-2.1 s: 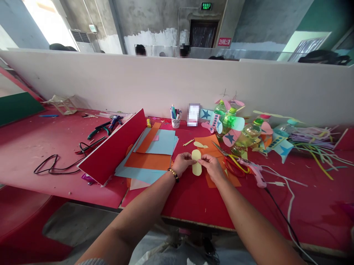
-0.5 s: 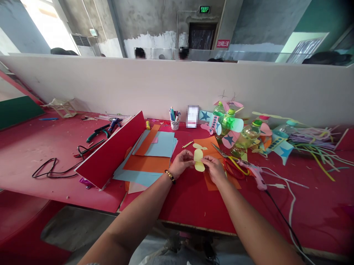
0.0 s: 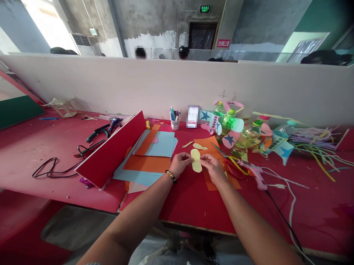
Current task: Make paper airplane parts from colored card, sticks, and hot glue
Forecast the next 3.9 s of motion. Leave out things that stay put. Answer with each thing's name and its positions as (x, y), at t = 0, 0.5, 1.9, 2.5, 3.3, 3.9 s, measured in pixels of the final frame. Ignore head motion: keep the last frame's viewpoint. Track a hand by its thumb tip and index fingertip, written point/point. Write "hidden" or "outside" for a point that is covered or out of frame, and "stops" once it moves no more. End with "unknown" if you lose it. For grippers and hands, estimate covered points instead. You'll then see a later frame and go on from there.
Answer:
right hand: (201, 160)/(202, 159) (198, 163)/(199, 162) (198, 163)/(197, 164) (198, 163)/(197, 164) (198, 163)/(197, 156) (199, 162)/(199, 163)

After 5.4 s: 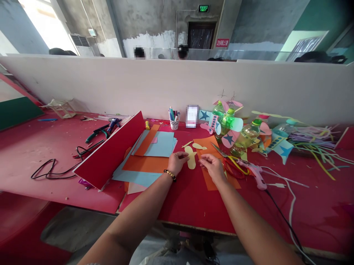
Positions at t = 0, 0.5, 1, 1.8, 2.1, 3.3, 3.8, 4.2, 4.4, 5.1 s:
yellow rounded card cutout: (190, 157) (190, 160) (191, 158) (190, 155) (189, 155) (184, 151) stops
orange rounded card wing: (208, 149) (208, 149) (208, 149) (208, 151) (211, 151) (202, 159) (201, 158) (201, 156) (202, 157) (198, 154)
pink hot glue gun: (256, 173) (256, 173) (256, 173) (256, 173) (256, 173) (256, 173) (256, 173) (256, 173) (256, 173) (251, 166)
left hand: (189, 158)/(188, 156) (184, 159)/(186, 155) (185, 160)/(189, 156) (184, 158)/(188, 154) (187, 152)/(187, 151) (197, 162)/(194, 162) (196, 160)/(195, 161) (195, 159)/(193, 161) (196, 159)/(194, 161) (193, 156)/(191, 159)
right hand: (201, 159)/(201, 158) (220, 153)/(219, 152) (206, 167)/(204, 161) (212, 157)/(211, 151) (225, 151)/(225, 148) (213, 154)/(213, 158) (213, 154)/(213, 158) (242, 159)/(241, 159) (242, 172)/(241, 169) (246, 171)/(245, 173)

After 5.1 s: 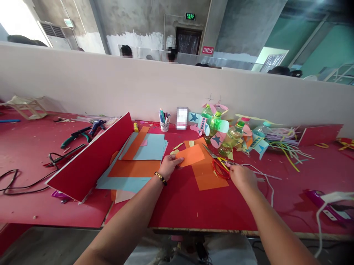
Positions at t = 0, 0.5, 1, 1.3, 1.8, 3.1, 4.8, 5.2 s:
orange rounded card wing: (190, 156) (190, 156) (190, 156) (190, 156) (188, 151) (192, 158) (178, 174) (177, 174)
red and yellow scissors: (217, 161) (217, 161) (217, 161) (222, 159) (219, 178) (166, 212) (145, 204) (140, 206)
pink hot glue gun: (237, 165) (243, 171) (250, 169) (254, 168) stops
left hand: (185, 158)/(182, 161) (185, 159)/(183, 161) (186, 159)/(183, 161) (185, 159)/(183, 161) (181, 155)/(180, 159) (182, 156)/(179, 147) (184, 166)/(187, 162) (184, 166)/(187, 162)
right hand: (233, 169)/(231, 171) (245, 177)/(247, 180) unknown

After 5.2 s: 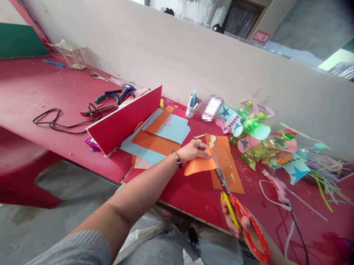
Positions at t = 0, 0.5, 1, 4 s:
left hand: (212, 158)/(213, 155) (213, 158)/(213, 155) (212, 159)/(212, 155) (210, 152)/(205, 154)
right hand: (245, 214)/(225, 205) (247, 214)/(226, 210) (242, 212)/(225, 214) unknown

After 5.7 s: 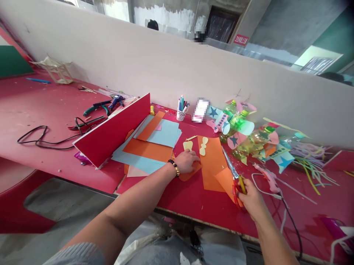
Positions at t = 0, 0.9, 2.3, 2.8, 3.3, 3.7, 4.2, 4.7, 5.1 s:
orange rounded card wing: (190, 169) (192, 174) (195, 190) (206, 181) (204, 173) (207, 166) (207, 161) stops
red and yellow scissors: hidden (231, 173) (244, 184) stops
left hand: (195, 169)/(199, 163) (196, 170)/(199, 163) (194, 165)/(196, 164) (195, 169)/(195, 163) (199, 156)/(200, 155) (204, 156)/(198, 158) (202, 152)/(197, 154) (200, 152)/(196, 153) (199, 149)/(194, 151)

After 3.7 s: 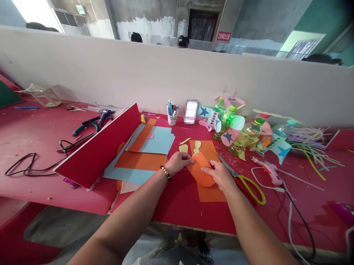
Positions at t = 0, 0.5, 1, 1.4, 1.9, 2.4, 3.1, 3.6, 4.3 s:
orange rounded card wing: (201, 169) (201, 164) (200, 166) (200, 164) (200, 163) (201, 163) (202, 162) (188, 140) (194, 150)
left hand: (197, 160)/(192, 162) (194, 156)/(191, 158) (193, 156)/(189, 158) (191, 154)/(187, 156) (190, 153)/(186, 155) (191, 155)/(187, 156) (193, 158)/(185, 160) (180, 144)/(175, 149) (187, 152)/(183, 154)
right hand: (202, 168)/(203, 167) (210, 164)/(211, 167) (209, 165)/(211, 166) (210, 164)/(211, 165) (212, 164)/(213, 166) (213, 163)/(214, 166) (216, 161)/(216, 164) (235, 174)/(236, 172) (245, 186)/(242, 179)

